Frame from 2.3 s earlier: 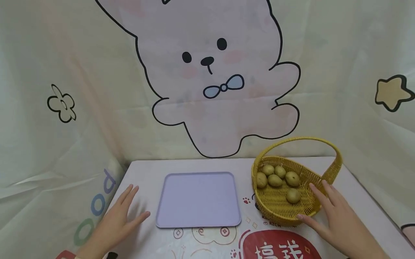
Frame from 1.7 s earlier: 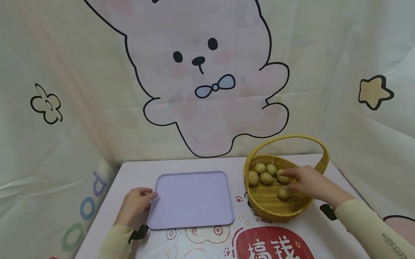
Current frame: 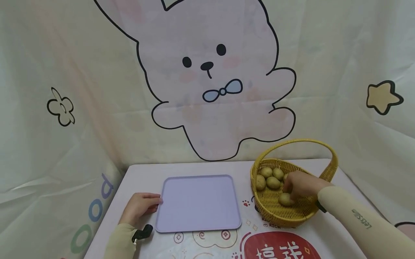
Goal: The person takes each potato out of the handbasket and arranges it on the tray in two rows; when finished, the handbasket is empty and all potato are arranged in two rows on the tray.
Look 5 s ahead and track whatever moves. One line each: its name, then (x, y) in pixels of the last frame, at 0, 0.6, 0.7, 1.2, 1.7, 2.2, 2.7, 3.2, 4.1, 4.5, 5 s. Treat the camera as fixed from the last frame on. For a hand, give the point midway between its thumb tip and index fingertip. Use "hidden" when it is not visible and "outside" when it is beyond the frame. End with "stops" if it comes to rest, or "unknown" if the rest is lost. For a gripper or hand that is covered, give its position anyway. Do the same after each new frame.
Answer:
small yellow potato: (286, 199) (283, 194) (280, 194) (229, 209) (192, 196) (176, 190) stops
right hand: (291, 199) (288, 196) (285, 198) (233, 211) (195, 196) (179, 190) (180, 189) (192, 195) (220, 207) (265, 200) (291, 179)

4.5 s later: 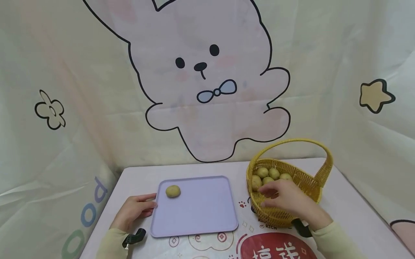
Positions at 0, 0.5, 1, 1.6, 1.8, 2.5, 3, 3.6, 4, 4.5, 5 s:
small yellow potato: (286, 178) (286, 181) (285, 181) (286, 182) (288, 184) (273, 188) (229, 199) (190, 190) (188, 190) (190, 191) (194, 191)
right hand: (261, 200) (287, 178) (289, 181) (292, 184) (293, 185) (278, 187) (235, 197) (195, 187) (193, 187) (195, 188) (198, 189)

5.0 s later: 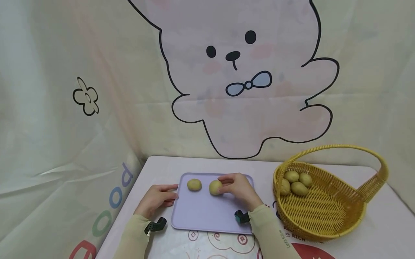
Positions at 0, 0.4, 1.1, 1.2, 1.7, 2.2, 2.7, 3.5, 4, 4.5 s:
small yellow potato: (285, 187) (285, 187) (285, 187) (285, 187) (285, 187) (285, 187) (284, 188) (286, 197) (286, 197) (297, 200)
right hand: (220, 187) (219, 185) (224, 183) (227, 187) (281, 212) (294, 187) (284, 186) (287, 196) (288, 197) (299, 202)

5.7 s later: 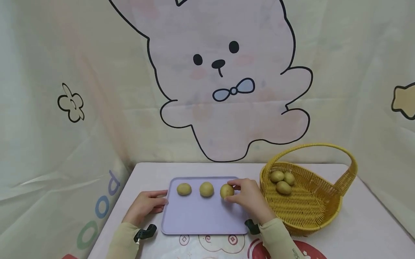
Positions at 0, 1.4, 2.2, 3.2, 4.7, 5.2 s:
small yellow potato: (277, 176) (277, 176) (277, 176) (277, 176) (277, 175) (285, 181)
right hand: (229, 193) (229, 190) (227, 188) (287, 184) (278, 176) (289, 180)

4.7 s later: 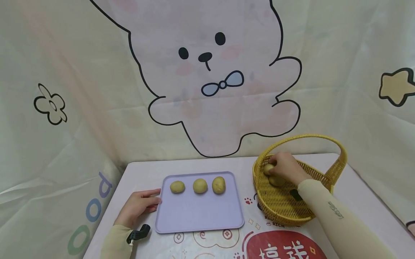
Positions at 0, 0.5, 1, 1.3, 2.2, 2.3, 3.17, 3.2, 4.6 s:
small yellow potato: (269, 169) (276, 174) (271, 194) (243, 198) (176, 208) (175, 209) stops
right hand: (271, 170) (280, 174) (276, 197) (247, 199) (176, 208) (175, 208) (174, 210) (174, 210) (185, 209)

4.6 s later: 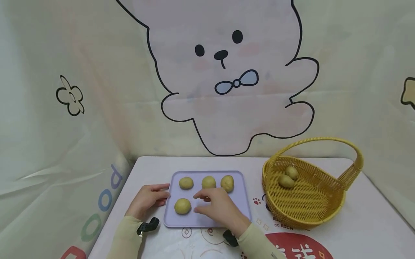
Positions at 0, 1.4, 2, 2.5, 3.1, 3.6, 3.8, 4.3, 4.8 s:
small yellow potato: (291, 173) (292, 172) (293, 172) (300, 171) (290, 188) (248, 196) (233, 196) (207, 200) (205, 204)
right hand: (196, 205) (294, 171) (297, 172) (302, 169) (296, 189) (254, 195) (238, 195) (210, 199) (207, 203)

